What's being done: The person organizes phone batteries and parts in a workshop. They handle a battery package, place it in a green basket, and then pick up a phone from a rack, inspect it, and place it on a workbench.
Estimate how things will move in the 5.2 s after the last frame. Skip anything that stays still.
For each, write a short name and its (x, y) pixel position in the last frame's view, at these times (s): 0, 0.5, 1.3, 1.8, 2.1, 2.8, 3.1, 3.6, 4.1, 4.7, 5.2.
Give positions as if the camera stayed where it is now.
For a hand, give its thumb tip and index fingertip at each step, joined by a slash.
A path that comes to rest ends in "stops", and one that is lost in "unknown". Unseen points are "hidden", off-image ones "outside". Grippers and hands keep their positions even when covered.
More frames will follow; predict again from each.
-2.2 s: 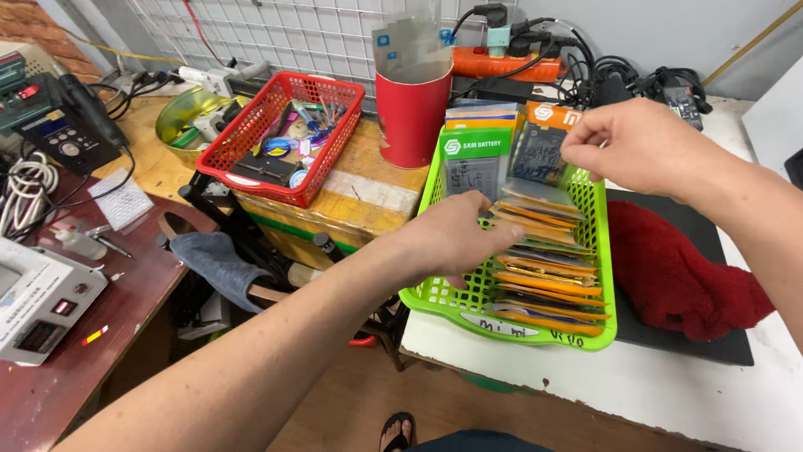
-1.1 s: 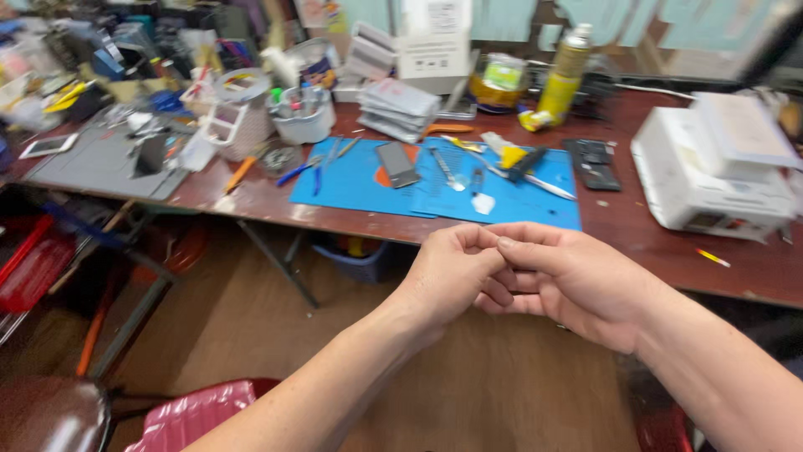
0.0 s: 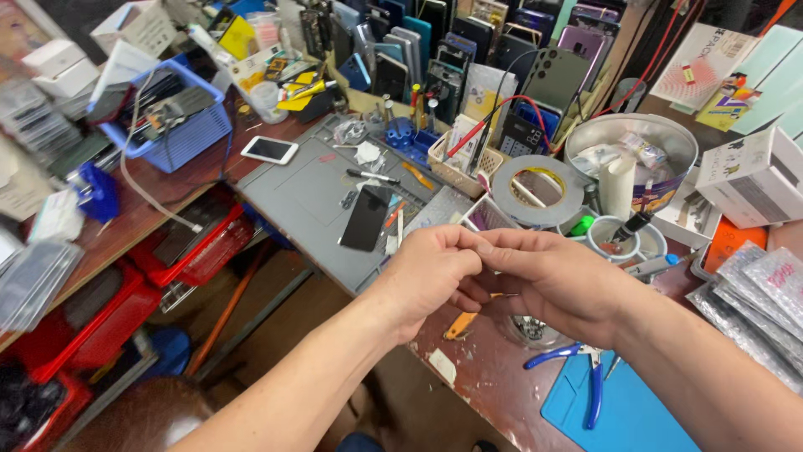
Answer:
left hand: (482, 261)/(491, 257) (369, 119)/(380, 121) (355, 67)/(363, 72) (359, 30)/(369, 35) (351, 32)/(360, 39) (371, 30)/(380, 38) (379, 32)/(388, 38) (386, 39)/(395, 44) (382, 40)/(392, 45) outside outside
right hand: (485, 246)/(460, 257) (377, 106)/(364, 115) (471, 42)/(494, 22) (462, 2)/outside (473, 1)/outside (480, 40)/outside (484, 49)/(535, 1) (483, 56)/(531, 10) (483, 50)/(533, 4) outside outside

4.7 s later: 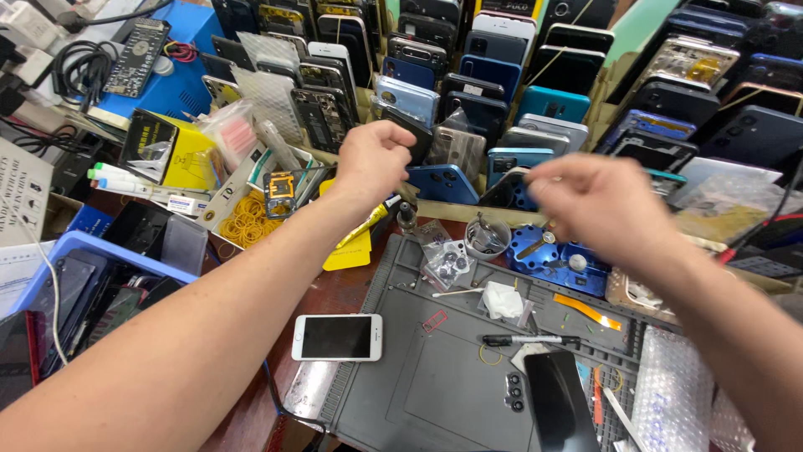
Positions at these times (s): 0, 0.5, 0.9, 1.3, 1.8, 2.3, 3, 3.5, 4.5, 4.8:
light blue phone: (406, 103) (406, 103) (406, 103) (407, 95) (407, 97) (424, 82) stops
left hand: (402, 154)/(410, 142) (420, 115)/(376, 98) (402, 108)/(388, 100) (395, 107)/(387, 70) (398, 110)/(395, 90) (434, 50)/(410, 24) (432, 51)/(419, 21) (470, 46)/(483, 31) (478, 69)/(478, 24) (478, 62)/(486, 25)
right hand: (537, 192)/(530, 184) (451, 175)/(450, 144) (436, 158)/(445, 103) (483, 134)/(497, 74) (489, 143)/(508, 90) (480, 162)/(508, 94) (491, 164)/(530, 95) (568, 169)/(584, 125) (584, 163)/(591, 130) (576, 167)/(584, 135)

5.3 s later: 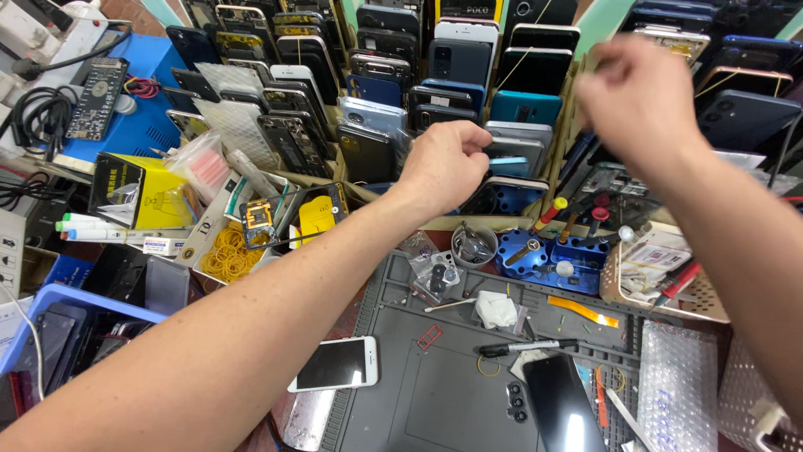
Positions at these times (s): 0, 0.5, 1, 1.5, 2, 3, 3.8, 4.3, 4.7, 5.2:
Redmi phone body: hidden hidden (591, 115) (494, 253) (451, 225) (460, 262) (396, 270) (396, 254) (470, 272) (676, 348)
dark grey Redmi back cover: hidden hidden (591, 115) (494, 253) (451, 225) (460, 262) (396, 270) (396, 254) (470, 272) (676, 348)
yellow rubber band: hidden hidden (593, 135) (498, 258) (443, 216) (494, 247) (394, 322) (421, 325) hidden hidden
left hand: (478, 153)/(486, 139) (484, 137)/(493, 122) (498, 113)/(547, 133) (457, 209)/(537, 247) (412, 192)/(479, 206) (455, 296)/(492, 258) (381, 248)/(416, 260) (400, 265)/(428, 255) (472, 275)/(503, 282) (672, 309)/(720, 347)
right hand: (587, 84)/(589, 56) (613, 14)/(617, 31) (660, 35)/(633, 42) (556, 174)/(528, 179) (463, 290)/(470, 253) (526, 207)/(532, 219) (416, 340)/(421, 337) (445, 334)/(448, 329) (510, 322)/(509, 293) (695, 392)/(710, 345)

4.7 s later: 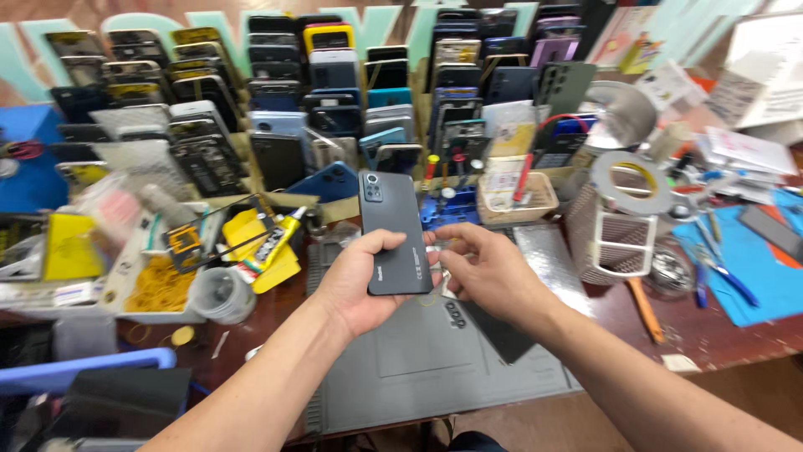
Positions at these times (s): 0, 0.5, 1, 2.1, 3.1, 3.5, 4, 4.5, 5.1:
Redmi phone body: (394, 232) (547, 221) (678, 221) (709, 218) outside outside outside (743, 277) (770, 269)
dark grey Redmi back cover: (394, 232) (614, 225) outside outside outside outside outside outside (783, 289)
left hand: (396, 231)/(422, 231) (531, 194)/(568, 207) (655, 197)/(692, 206) (683, 197)/(725, 216) outside outside outside (741, 283)/(741, 269) (774, 281)/(761, 258)
right hand: (439, 259)/(431, 243) (570, 245)/(566, 213) (669, 266)/(681, 232) (703, 271)/(733, 223) outside outside outside outside/(795, 257) (754, 288)/(755, 290)

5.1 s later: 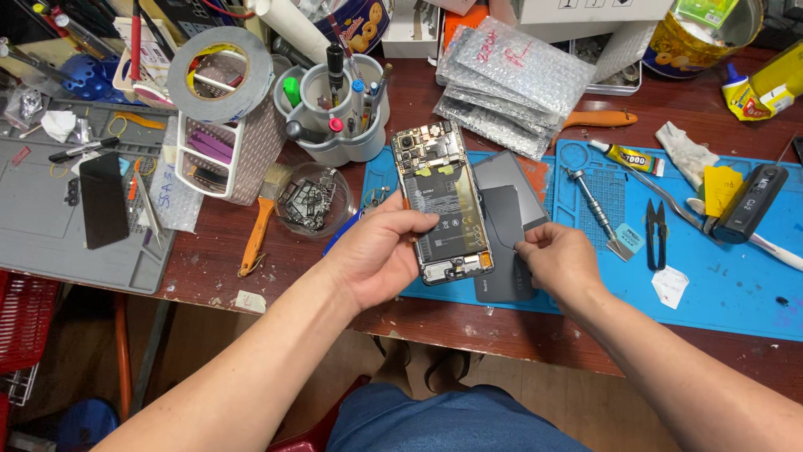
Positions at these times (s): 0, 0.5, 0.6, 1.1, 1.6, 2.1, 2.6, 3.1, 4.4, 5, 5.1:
Redmi phone body: (442, 202) (439, 191) (438, 190) (421, 202) (420, 231) (420, 232) (463, 235) (473, 244) hidden hidden hidden
dark grey Redmi back cover: (501, 245) (492, 257) (492, 257) (492, 257) (490, 245) (535, 198) (470, 233) (476, 248) hidden hidden hidden
left hand: (432, 217)/(444, 186) (427, 205)/(444, 175) (425, 204)/(443, 175) (413, 212)/(424, 190) (413, 225)/(425, 221) (407, 214)/(426, 211) (448, 212)/(466, 215) (456, 239)/(457, 238) (81, 258)/(115, 257) outside outside
right hand: (520, 246)/(524, 250) (492, 208)/(480, 216) (487, 201)/(477, 211) (493, 215)/(491, 212) (480, 269)/(521, 196) (555, 190)/(545, 185) (480, 230)/(493, 215) (487, 241)/(492, 226) (107, 224)/(140, 235) outside outside

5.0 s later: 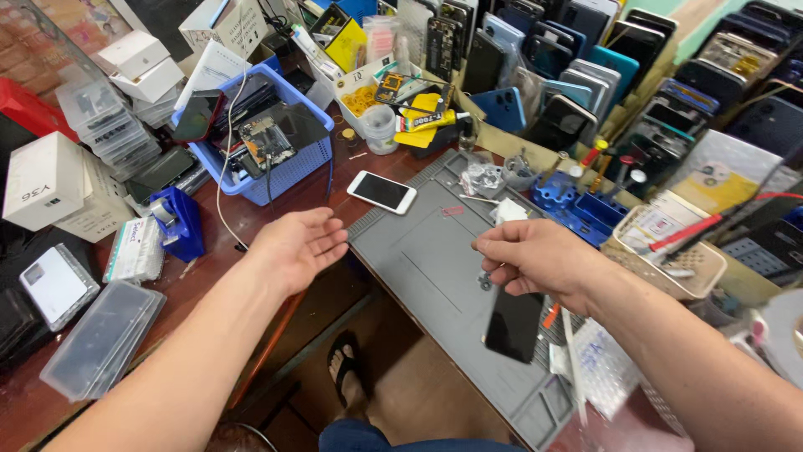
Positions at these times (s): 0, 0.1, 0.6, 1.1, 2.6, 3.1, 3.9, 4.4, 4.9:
opened phone with exposed circuit board: (266, 141) (266, 141) (266, 141) (376, 139) (362, 103) (363, 116) (365, 119) (370, 117) (372, 117)
black charging cable: (269, 191) (269, 191) (269, 191) (404, 226) (418, 188) (416, 192) (429, 198) (437, 196) (441, 195)
left hand: (323, 213)/(329, 215) (286, 185)/(292, 182) (286, 124)/(290, 129) (351, 107)/(351, 110) (367, 80)/(373, 76) (374, 91)/(380, 88) (373, 90)/(380, 90) (375, 93)/(384, 92) (379, 97)/(387, 95)
right hand: (480, 244)/(476, 253) (439, 222)/(439, 230) (363, 143)/(365, 153) (361, 125)/(373, 131) (378, 100)/(377, 107) (389, 103)/(386, 111) (388, 102)/(386, 114) (392, 105)/(393, 114) (394, 109)/(396, 118)

